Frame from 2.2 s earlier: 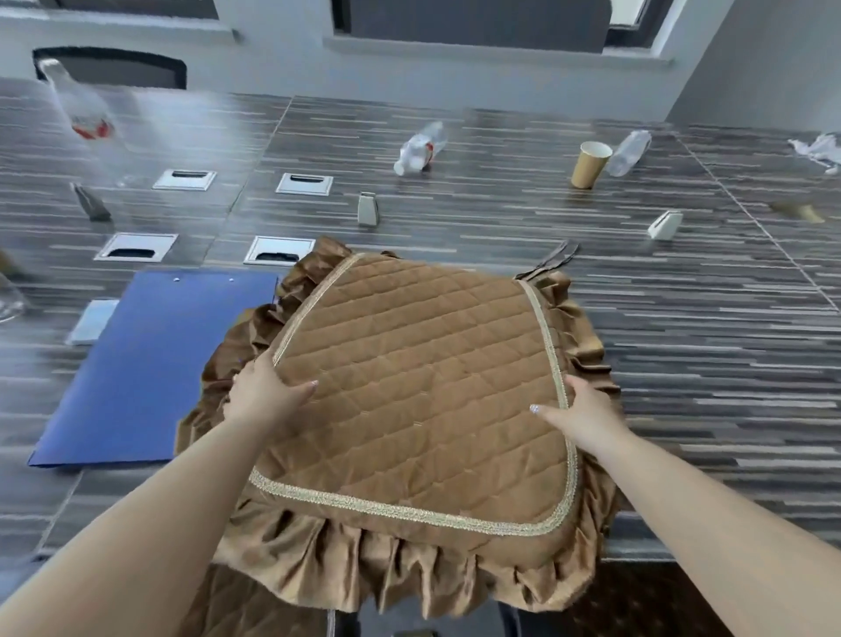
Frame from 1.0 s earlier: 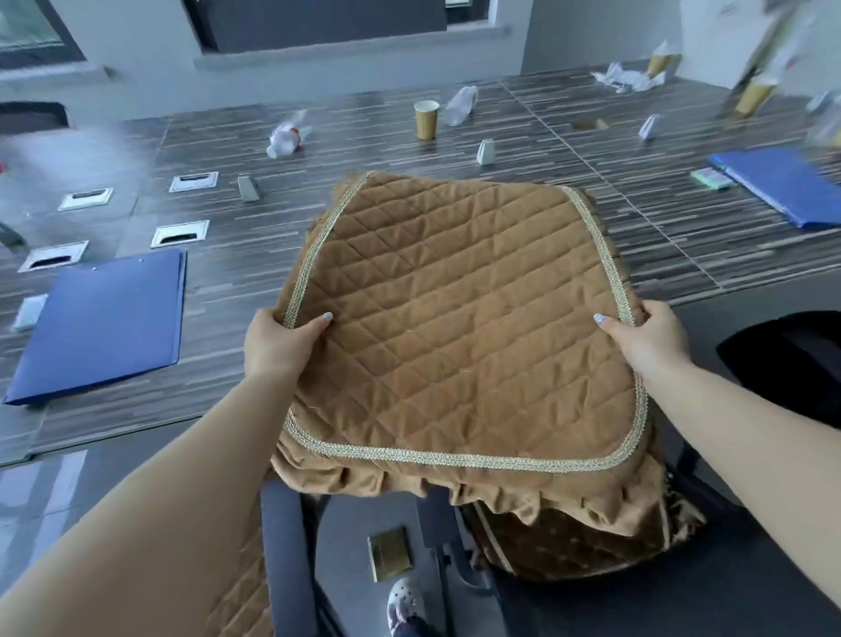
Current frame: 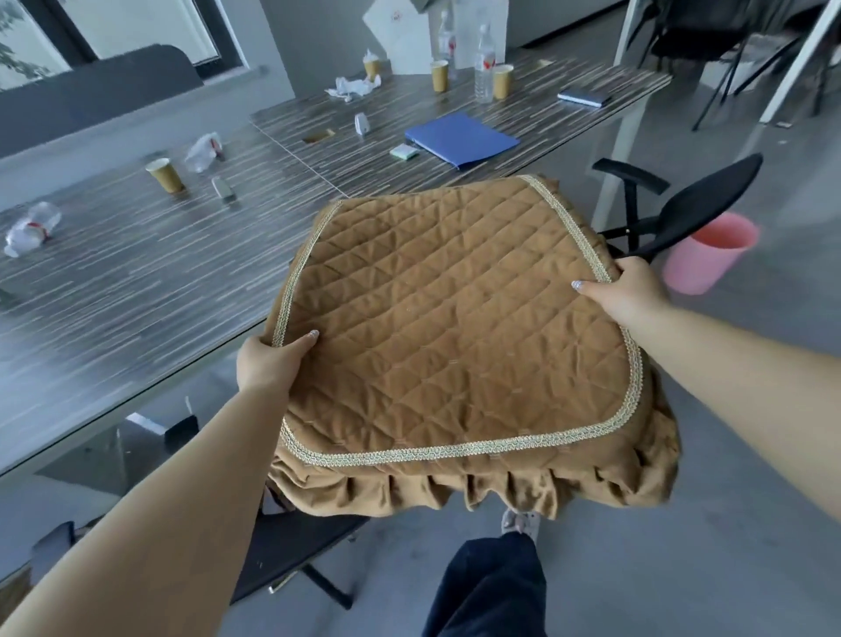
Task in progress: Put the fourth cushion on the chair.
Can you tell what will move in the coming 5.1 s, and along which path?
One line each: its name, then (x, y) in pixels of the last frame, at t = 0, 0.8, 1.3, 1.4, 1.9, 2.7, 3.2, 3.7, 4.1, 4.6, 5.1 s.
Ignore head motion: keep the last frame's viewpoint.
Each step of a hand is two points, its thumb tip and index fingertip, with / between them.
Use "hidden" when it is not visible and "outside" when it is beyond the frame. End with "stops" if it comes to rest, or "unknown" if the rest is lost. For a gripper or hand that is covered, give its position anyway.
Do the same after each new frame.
brown quilted ruffled cushion: (453, 328) (510, 182) (556, 136) (563, 124) (576, 102) (628, 74) (647, 63) (587, 83) (588, 134) (617, 188) (615, 210)
left hand: (319, 326)/(290, 337) (417, 185)/(400, 203) (484, 146)/(465, 164) (498, 134)/(480, 152) (519, 125)/(499, 154) (588, 52)/(558, 37) (618, 7)/(602, 25) (557, 12)/(542, 40) (532, 111)/(526, 136) (560, 192)/(547, 211) (561, 224)/(549, 244)
right hand: (568, 281)/(590, 279) (594, 146)/(610, 147) (618, 108)/(624, 101) (622, 96)/(625, 94) (615, 56)/(616, 65) (616, 35)/(604, 31) (620, 14)/outside (624, 85)/(620, 123) (619, 118)/(621, 130) (652, 165)/(664, 171) (647, 179)/(658, 183)

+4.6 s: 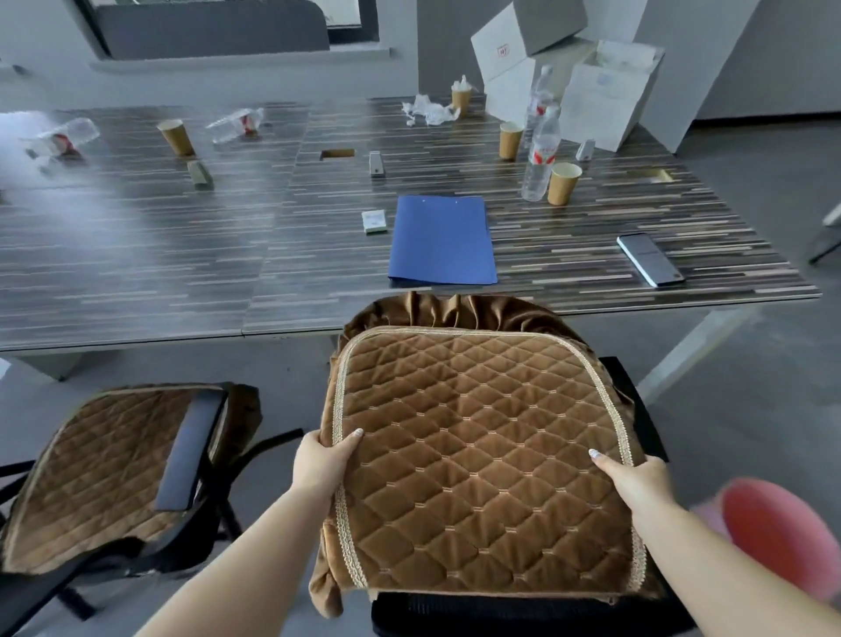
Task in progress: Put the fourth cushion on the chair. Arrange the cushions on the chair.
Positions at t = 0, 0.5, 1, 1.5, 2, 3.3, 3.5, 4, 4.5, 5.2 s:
brown quilted ruffled cushion: (484, 457) (498, 489) (493, 460) (485, 464) (482, 462) (482, 483) (482, 477) (485, 476) (453, 396) (453, 396)
left hand: (363, 426)/(345, 434) (398, 445)/(377, 455) (431, 428)/(393, 424) (425, 463)/(387, 462) (427, 455)/(392, 439) (465, 458)/(453, 412) (474, 483)/(458, 438) (471, 501)/(462, 459) (415, 419)/(414, 413) outside
right hand: (583, 451)/(615, 463) (592, 451)/(616, 464) (569, 411)/(590, 421) (553, 450)/(582, 453) (550, 428)/(572, 415) (494, 452)/(487, 410) (508, 494)/(501, 447) (500, 498)/(498, 451) (428, 396)/(423, 395) (54, 562)/(45, 561)

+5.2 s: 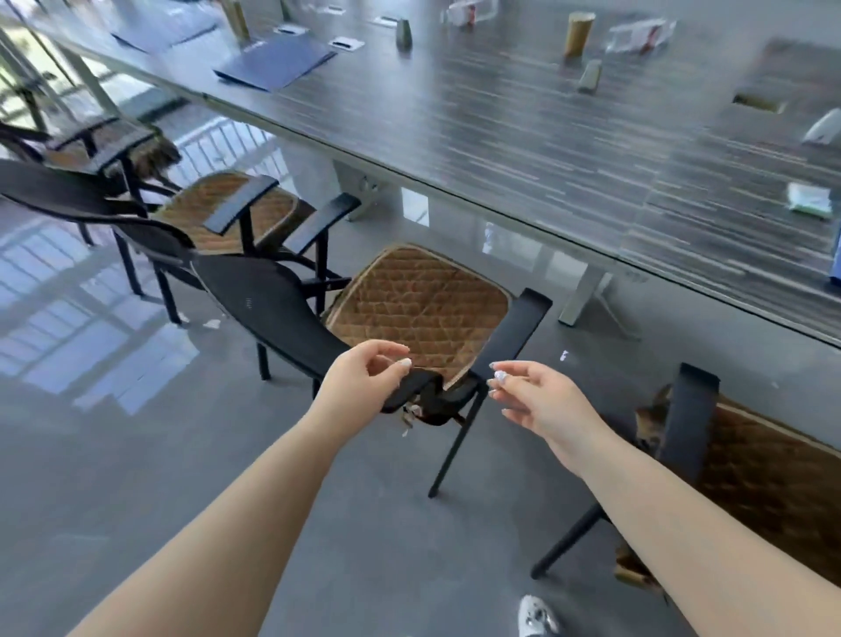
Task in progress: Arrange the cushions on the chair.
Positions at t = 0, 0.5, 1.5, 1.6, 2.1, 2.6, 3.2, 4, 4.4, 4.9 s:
brown quilted ruffled cushion: (418, 315) (418, 315) (409, 308) (409, 315) (409, 322) (412, 324) (415, 326) (380, 275) stops
left hand: (408, 362)/(411, 358) (348, 259)/(353, 255) (386, 283)/(391, 259) (381, 295)/(387, 262) (374, 306)/(379, 272) (402, 319)/(427, 291) (374, 340)/(403, 314) (362, 260)/(369, 250) (276, 194)/(281, 184) (39, 136)/(48, 129)
right hand: (498, 375)/(489, 369) (432, 281)/(430, 278) (446, 321)/(478, 313) (448, 332)/(482, 318) (449, 345)/(484, 329) (417, 326)/(440, 303) (398, 357)/(423, 327) (381, 259)/(393, 264) (291, 189)/(305, 190) (76, 133)/(102, 143)

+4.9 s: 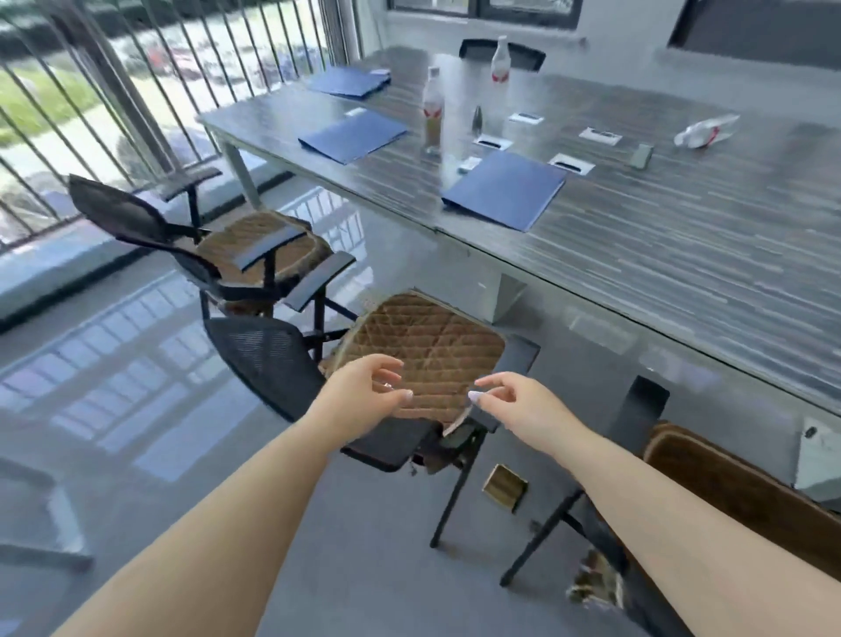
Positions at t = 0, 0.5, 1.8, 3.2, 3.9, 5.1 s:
brown quilted ruffled cushion: (418, 357) (418, 357) (414, 362) (417, 375) (418, 374) (393, 324)
left hand: (412, 391)/(406, 366) (324, 313)/(323, 302) (388, 330)/(389, 302) (402, 370)/(425, 343) (372, 386)/(398, 367) (107, 204)/(112, 196)
right hand: (468, 389)/(472, 385) (387, 326)/(392, 332) (457, 379)/(499, 370) (415, 378)/(436, 349) (396, 407)/(416, 377) (157, 210)/(164, 205)

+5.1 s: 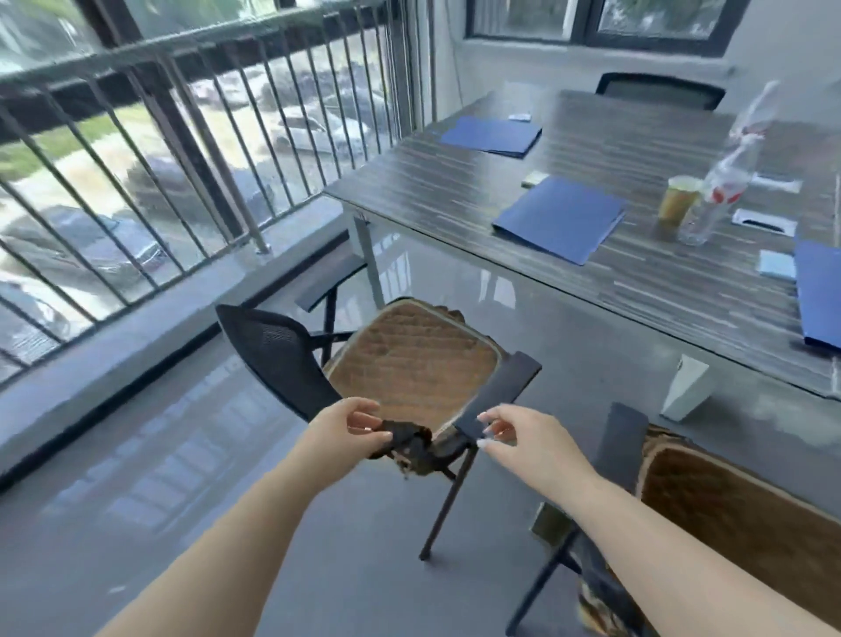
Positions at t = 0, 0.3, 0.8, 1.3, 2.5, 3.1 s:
left hand: (393, 434)/(384, 408) (295, 401)/(293, 379) (316, 297)/(316, 287) (374, 302)/(375, 298) (397, 371)/(417, 337) (369, 396)/(393, 363)
right hand: (479, 440)/(475, 419) (382, 402)/(381, 387) (388, 334)/(392, 328) (427, 362)/(440, 361) (413, 376)/(442, 354) (394, 398)/(427, 378)

